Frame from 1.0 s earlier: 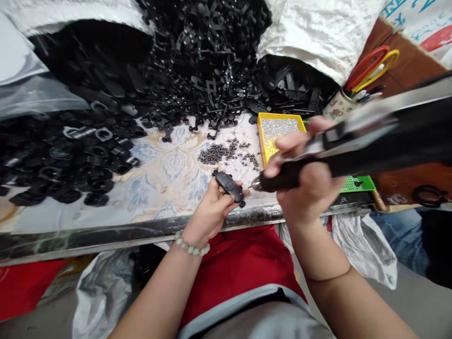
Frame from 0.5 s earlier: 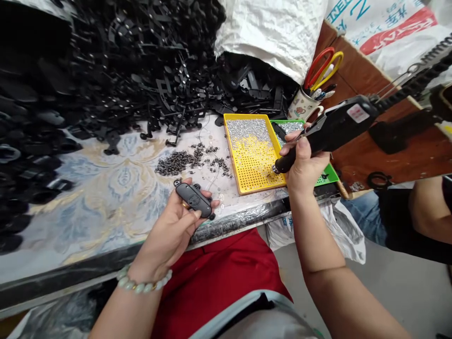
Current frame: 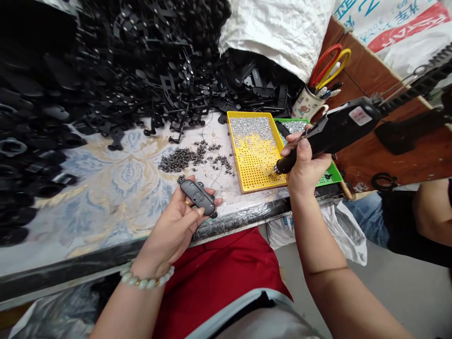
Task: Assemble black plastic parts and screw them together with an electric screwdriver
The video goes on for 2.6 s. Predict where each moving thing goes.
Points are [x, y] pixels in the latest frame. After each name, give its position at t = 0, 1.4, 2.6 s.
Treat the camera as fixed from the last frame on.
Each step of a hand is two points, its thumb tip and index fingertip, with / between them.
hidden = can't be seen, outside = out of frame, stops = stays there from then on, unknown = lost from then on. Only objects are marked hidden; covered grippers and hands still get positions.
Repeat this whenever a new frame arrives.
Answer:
black electric screwdriver: [335, 130] [235, 154] hidden
oval black plastic assembly: [197, 196] [191, 197] outside
left hand: [207, 204]/[196, 179] [207, 209]/[199, 183] outside
right hand: [302, 140]/[296, 143] [171, 194]/[184, 154] unknown

